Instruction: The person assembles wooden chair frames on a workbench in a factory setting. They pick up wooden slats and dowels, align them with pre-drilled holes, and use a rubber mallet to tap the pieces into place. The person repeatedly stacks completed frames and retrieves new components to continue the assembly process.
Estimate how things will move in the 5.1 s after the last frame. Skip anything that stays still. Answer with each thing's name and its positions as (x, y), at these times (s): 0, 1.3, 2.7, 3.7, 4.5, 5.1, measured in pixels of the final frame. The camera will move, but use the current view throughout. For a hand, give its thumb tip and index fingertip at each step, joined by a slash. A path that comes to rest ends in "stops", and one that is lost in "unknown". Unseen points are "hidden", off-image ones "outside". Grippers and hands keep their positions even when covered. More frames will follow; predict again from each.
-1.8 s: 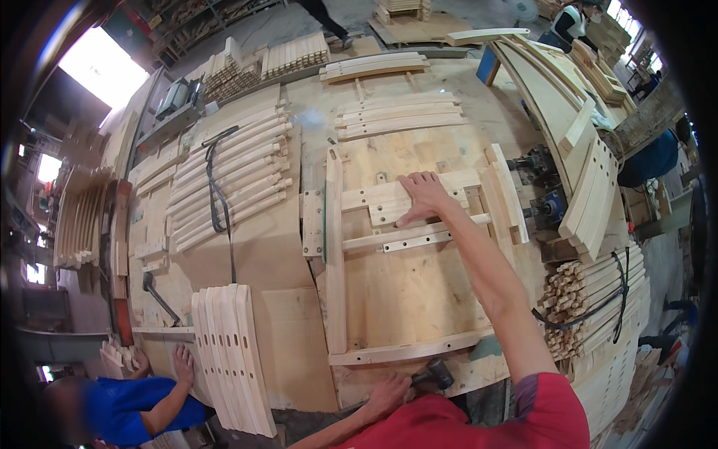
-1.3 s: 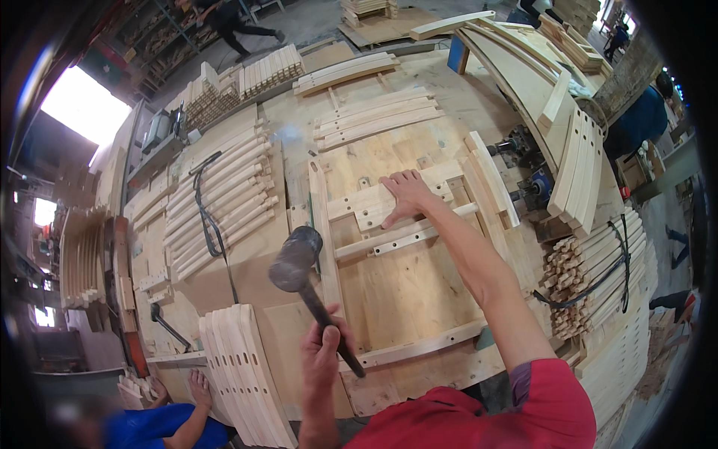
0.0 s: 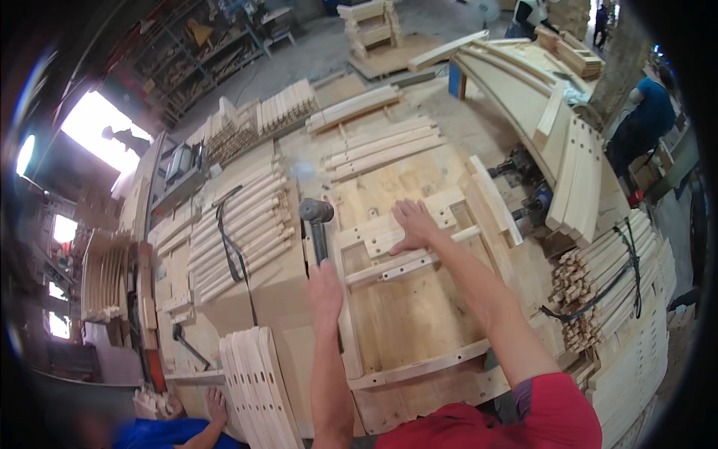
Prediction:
black rubber mallet: (319, 233) (422, 389) stops
assembled wooden chair frame: (406, 245) (438, 122) (489, 63) stops
bunch of slotted wooden rails: hidden hidden hidden (630, 349) (622, 332) (359, 402)
left hand: (325, 253)/(325, 265) (354, 251)/(324, 229) (413, 340)/(406, 329) (580, 391)/(603, 360) (586, 384)/(598, 344) outside
right hand: (392, 251)/(393, 205) (572, 226)/(565, 217) (589, 244)/(600, 235) (587, 408)/(578, 400) (559, 425)/(553, 417) (496, 428)/(495, 421)

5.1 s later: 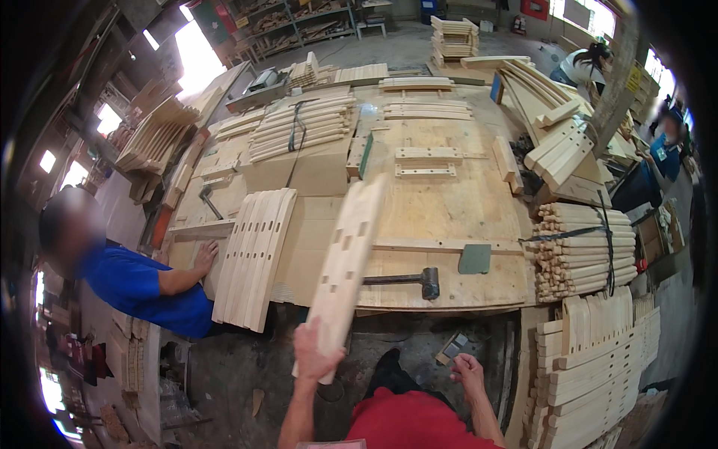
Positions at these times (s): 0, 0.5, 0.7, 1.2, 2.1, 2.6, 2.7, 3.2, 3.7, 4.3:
bunch of slotted wooden rails: (346, 264) (299, 242) (292, 258) stops
bunch of slotted wooden rails: hidden hidden (591, 363) (596, 352) (506, 290) (325, 269) (325, 266) (315, 265) (324, 265) (316, 259)
slotted wooden side rail: hidden hidden hidden hidden (598, 383) (599, 368) (598, 367) (598, 360) (614, 304) (617, 293)
left hand: (339, 350)/(317, 319) (326, 288)/(291, 261) (455, 312)/(451, 274) (548, 384)/(583, 354) (456, 366)/(459, 309) (328, 328)/(305, 300) (328, 323)/(300, 295) (320, 317)/(295, 288) (289, 310)/(272, 306) (282, 333)/(278, 335)
right hand: (457, 358)/(457, 356) (444, 345)/(445, 343) (463, 361)/(462, 359) (490, 407)/(486, 405) (561, 399)/(554, 388) (569, 369)/(558, 360) (569, 365)/(558, 356) (567, 366)/(560, 368) (558, 334)/(561, 314) (547, 359)/(554, 324)

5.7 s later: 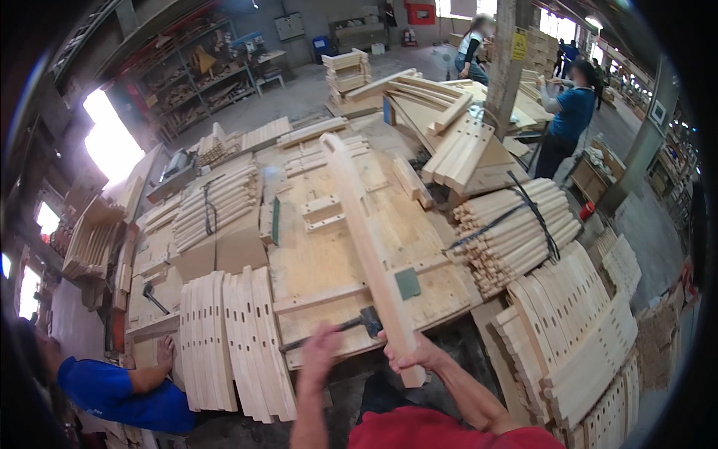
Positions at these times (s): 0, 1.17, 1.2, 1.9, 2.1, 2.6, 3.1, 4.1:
slotted wooden side rail: (368, 247) (265, 225) (263, 225) (266, 223) (275, 221) (275, 225) (269, 230) (268, 229)
slotted wooden side rail: (473, 157) (441, 149) (431, 144) (391, 205) (405, 206) (398, 205) stops
narrow wooden dowel slat: hidden hidden hidden hidden hidden hidden (506, 226) (338, 228)
left hand: (337, 336)/(336, 328) (279, 268)/(260, 257) (276, 270)/(256, 258) (274, 274)/(255, 261) (278, 273)/(260, 257) (276, 268)/(259, 254) (274, 267)/(257, 249) (278, 270)/(259, 260)
right hand: (399, 365)/(381, 335) (436, 206)/(440, 198) (418, 207)/(425, 197) (399, 237)/(413, 229) (408, 242)/(422, 233) (493, 239)/(505, 248) (476, 236)/(476, 240) (349, 240)/(349, 229)

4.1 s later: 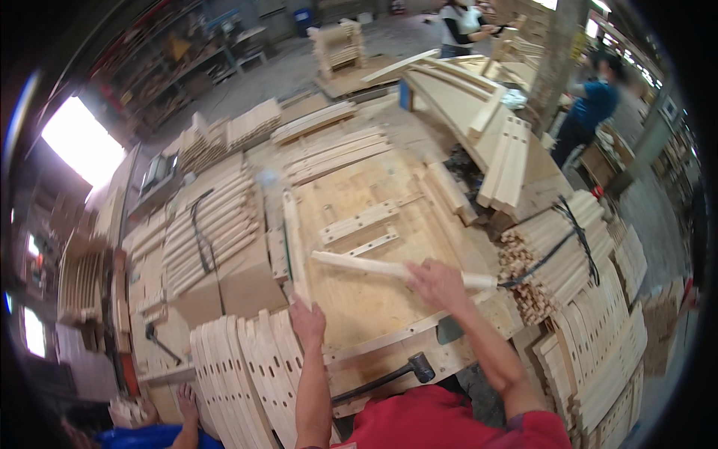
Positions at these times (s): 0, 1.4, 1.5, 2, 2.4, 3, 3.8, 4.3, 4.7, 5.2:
slotted wooden side rail: (297, 256) (294, 248) (295, 246) (303, 239) (297, 244) (295, 240) (288, 239) stops
slotted wooden side rail: (441, 213) (441, 213) (441, 213) (441, 213) (441, 213) (441, 213) (441, 213) (463, 221) stops
narrow wooden dowel slat: (398, 271) (365, 235) (366, 235) (362, 235) (362, 235) (362, 235) (362, 235) (362, 235) (362, 235) (375, 242)
wide curved wooden slat: (341, 164) (341, 164) (341, 164) (341, 164) (340, 162) (357, 195) (354, 189) (353, 197) (333, 196) (334, 187)
left hand: (315, 304)/(291, 293) (320, 312)/(297, 299) (322, 311)/(299, 299) (328, 312)/(305, 299) (325, 321)/(300, 309) (327, 314)/(305, 300) (340, 228)/(326, 215) (365, 208)/(357, 204) (365, 208)/(355, 204) (426, 227)/(418, 218)
right hand: (409, 281)/(407, 265) (333, 268)/(329, 262) (334, 267)/(331, 261) (349, 168)/(344, 160) (347, 163)/(341, 156) (374, 205)/(359, 197) (357, 212)/(357, 200) (470, 253)/(481, 233) stops

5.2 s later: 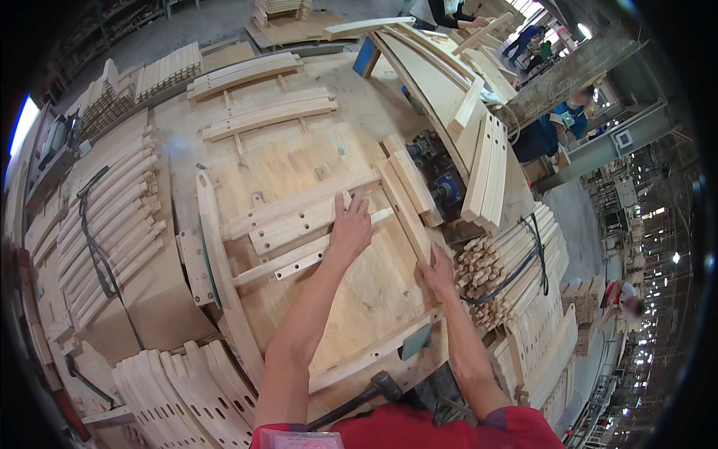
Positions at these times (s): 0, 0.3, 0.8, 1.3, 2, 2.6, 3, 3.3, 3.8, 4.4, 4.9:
black rubber mallet: (361, 398) (361, 398) (361, 398) (361, 398) (361, 398) (361, 398) (361, 398) (359, 402) (348, 397) (182, 318) (173, 183)
slotted wooden side rail: (409, 222) (408, 224) (401, 224) (396, 226) (390, 228) (399, 237) stops
wide curved wooden slat: (303, 202) (303, 202) (303, 202) (303, 202) (303, 202) (271, 210) (288, 204) (291, 206) (286, 209) (290, 206) (310, 205)
left hand: (375, 228)/(364, 215) (375, 230)/(364, 217) (373, 230)/(362, 218) (368, 233)/(355, 217) (333, 207)/(314, 188) (288, 211)/(279, 198) (320, 347)/(306, 334) (358, 400)/(351, 394) (349, 409)/(340, 395) (188, 328)/(193, 317) (198, 212)/(196, 220)
right hand: (419, 263)/(430, 239) (416, 265)/(427, 241) (411, 268)/(425, 245) (407, 271)/(420, 248) (401, 273)/(413, 249) (273, 202)/(273, 197) (261, 224)/(270, 201) (261, 224)/(269, 199) (261, 231)/(267, 201) (262, 232)/(270, 199) (278, 237)/(288, 206)

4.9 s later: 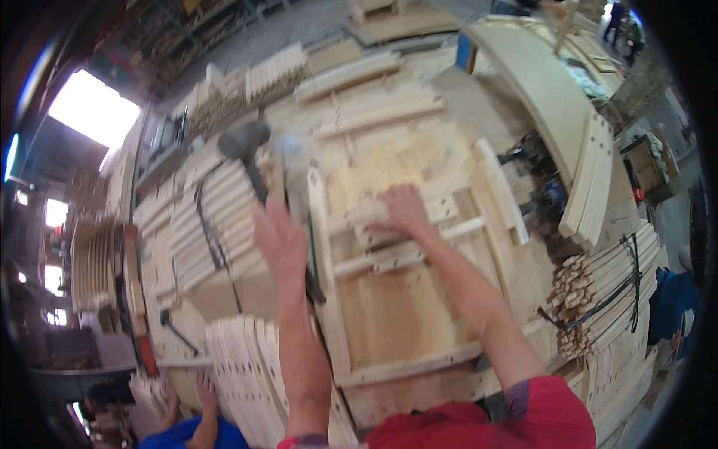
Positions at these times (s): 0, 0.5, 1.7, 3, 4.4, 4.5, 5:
black rubber mallet: (260, 189) (386, 358) (433, 390) stops
slotted wooden side rail: (325, 267) (325, 267) outside (450, 18) stops
slotted wooden side rail: (496, 238) (496, 238) (584, 103) (558, 103) stops
narrow wooden dowel slat: (408, 247) (408, 247) (520, 31) (504, 51) stops
wide curved wooden slat: (398, 204) (349, 218) (526, 16) (515, 39) stops
slotted wooden side rail: hidden (308, 400) hidden (334, 397) (309, 271) (310, 272) (310, 278)
slotted wooden side rail: hidden (547, 163) (547, 163) (579, 150) (473, 221) (472, 222) (498, 248)
left hand: (284, 215)/(284, 221) (383, 381)/(381, 387) (372, 195)/(340, 162) (337, 442)/(323, 445) (332, 337)/(308, 329) (333, 338)/(309, 331) (328, 338)/(301, 329)
right hand: (367, 235)/(378, 204) (401, 267)/(413, 228) (564, 100)/(563, 105) (573, 181)/(576, 179) (486, 273)/(501, 249) (483, 275)/(501, 250) (532, 292)/(546, 276)

